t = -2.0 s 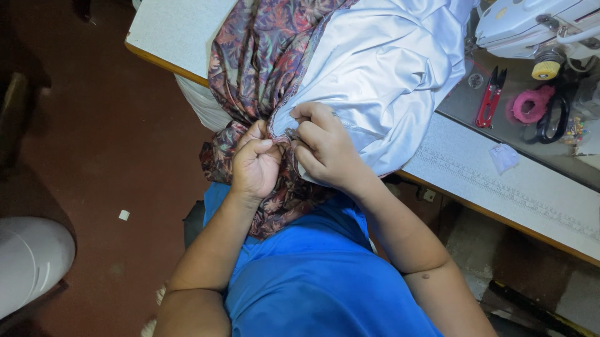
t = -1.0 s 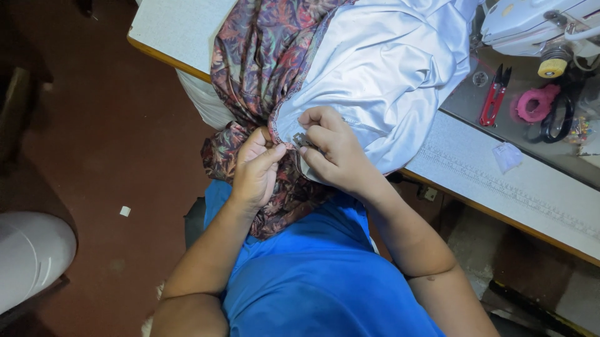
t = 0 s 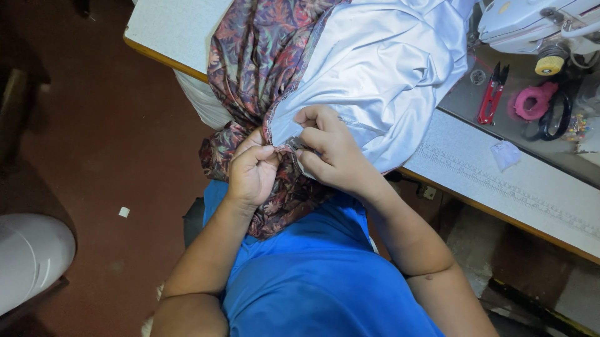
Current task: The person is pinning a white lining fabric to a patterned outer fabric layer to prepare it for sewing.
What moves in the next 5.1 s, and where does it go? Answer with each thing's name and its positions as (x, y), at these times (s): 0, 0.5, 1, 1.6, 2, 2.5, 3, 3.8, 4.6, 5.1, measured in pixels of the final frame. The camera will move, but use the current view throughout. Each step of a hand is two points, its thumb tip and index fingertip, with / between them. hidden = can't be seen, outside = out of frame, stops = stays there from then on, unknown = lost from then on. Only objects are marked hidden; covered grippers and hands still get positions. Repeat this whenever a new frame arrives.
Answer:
patterned garment with white lining: (314, 89) (314, 88) (336, 78) (330, 78) (324, 81) (338, 82) (336, 75) (329, 63) stops
metal razor blade: (294, 143) (315, 132) (439, 76) (432, 69) (445, 74) (445, 92) (426, 44) (417, 54) (364, 60) (360, 61)
left hand: (275, 147)/(280, 128) (270, 147)/(276, 134) (291, 78)/(283, 23) (343, 157)/(346, 150) (247, 157)/(246, 142) (323, 168)/(322, 143) (369, 158)/(372, 113) (374, 59)/(351, 60) (349, 41)/(346, 56) (349, 40)/(347, 57)
right hand: (297, 150)/(312, 153) (310, 145)/(324, 145) (426, 88)/(430, 103) (424, 79)/(435, 96) (433, 83)/(439, 98) (429, 108)/(426, 121) (418, 57)/(429, 74) (418, 52)/(402, 51) (362, 68)/(361, 78) (361, 67)/(364, 80)

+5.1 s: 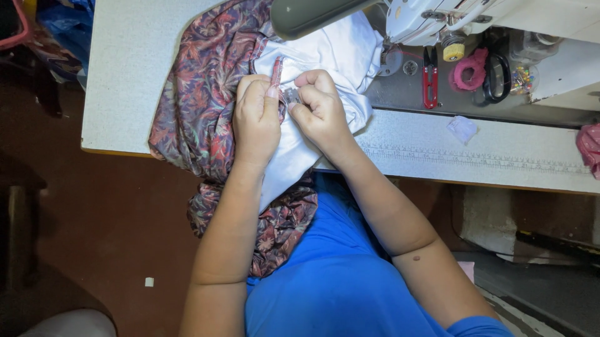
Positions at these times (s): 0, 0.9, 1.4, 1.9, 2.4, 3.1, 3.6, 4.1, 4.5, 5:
metal razor blade: (291, 96) (294, 95) (290, 101) (330, 90) (289, 99) (282, 105) (281, 105) (281, 106) (282, 111) (293, 107)
left hand: (270, 86)/(275, 99) (263, 84)/(270, 100) (261, 84)/(270, 100) (282, 101)/(272, 109) (268, 98)/(268, 108) (261, 97)/(263, 115) (261, 98)/(264, 116) (255, 95)/(259, 110) (251, 94)/(255, 107) (267, 115)/(261, 121)
right hand: (293, 102)/(300, 111) (293, 103)/(301, 112) (290, 108)/(298, 115) (320, 98)/(316, 108) (289, 106)/(296, 117) (285, 111)/(293, 121) (284, 112)/(292, 123) (283, 113)/(294, 124) (284, 117)/(295, 126) (289, 115)/(297, 130)

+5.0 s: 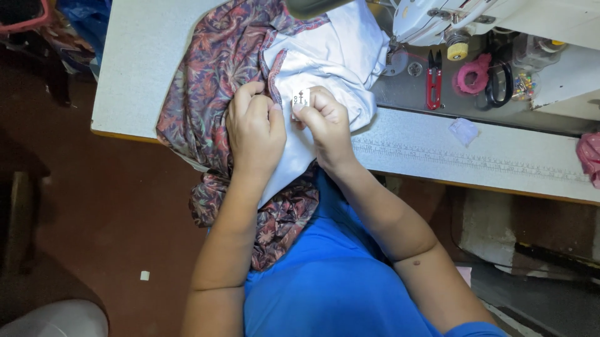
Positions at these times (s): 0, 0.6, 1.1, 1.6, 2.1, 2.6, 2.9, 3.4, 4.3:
metal razor blade: (300, 99) (286, 106) (289, 105) (281, 109) (283, 111) (302, 99) (313, 97) (283, 114) (280, 118)
left hand: (275, 106)/(269, 112) (265, 103)/(265, 111) (259, 101)/(261, 111) (257, 100)/(261, 110) (254, 100)/(258, 109) (256, 102)/(256, 113) (282, 112)/(268, 123) (264, 115)/(263, 121) (261, 115)/(259, 123)
right hand: (296, 106)/(303, 122) (288, 113)/(298, 124) (290, 113)/(296, 123) (282, 119)/(295, 127) (283, 119)/(295, 128) (301, 115)/(303, 122) (311, 101)/(304, 105) (284, 119)/(291, 130) (281, 126)/(290, 133)

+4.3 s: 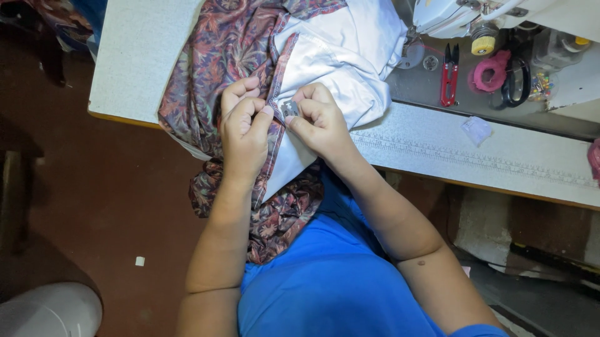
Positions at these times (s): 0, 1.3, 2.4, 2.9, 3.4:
metal razor blade: (289, 110) (285, 117) (286, 121) (287, 123) (281, 122)
left hand: (269, 106)/(267, 114) (261, 108)/(263, 116) (267, 120)/(264, 127) stops
right hand: (289, 118)/(298, 126) (288, 125)/(300, 129) (286, 130)/(297, 139) (287, 132)/(297, 139) (283, 129)/(294, 135)

